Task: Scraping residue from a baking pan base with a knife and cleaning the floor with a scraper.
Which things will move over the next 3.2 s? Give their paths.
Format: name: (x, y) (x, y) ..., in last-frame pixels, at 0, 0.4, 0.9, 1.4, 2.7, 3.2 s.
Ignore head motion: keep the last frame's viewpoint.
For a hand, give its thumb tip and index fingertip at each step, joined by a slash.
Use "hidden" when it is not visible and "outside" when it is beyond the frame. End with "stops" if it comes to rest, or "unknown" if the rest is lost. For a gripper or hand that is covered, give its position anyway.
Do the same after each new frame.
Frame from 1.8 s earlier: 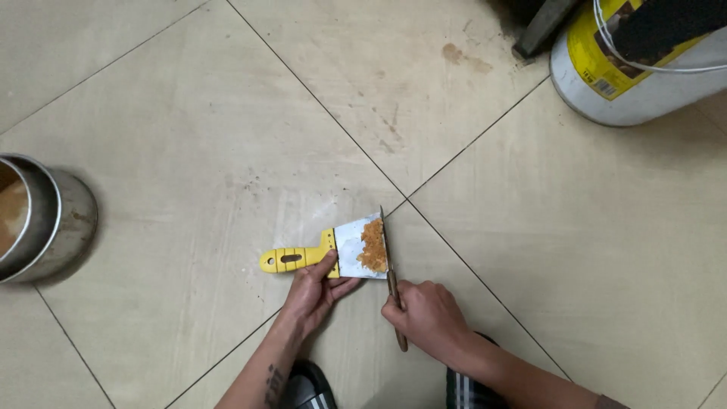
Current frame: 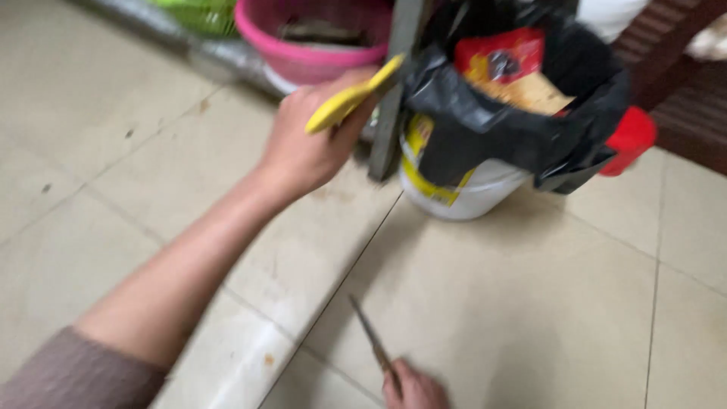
yellow-handled scraper: (366, 89) (259, 307) outside (321, 399) outside outside
wooden-handled knife: (378, 350) (379, 346) (370, 352) (437, 355) outside outside
left hand: (368, 107)/(370, 99) (234, 326)/(245, 310) outside (307, 393)/(325, 392) outside outside
right hand: (389, 378)/(396, 377) (386, 377)/(396, 382) (379, 383)/(382, 389) (440, 388)/(440, 394) outside outside

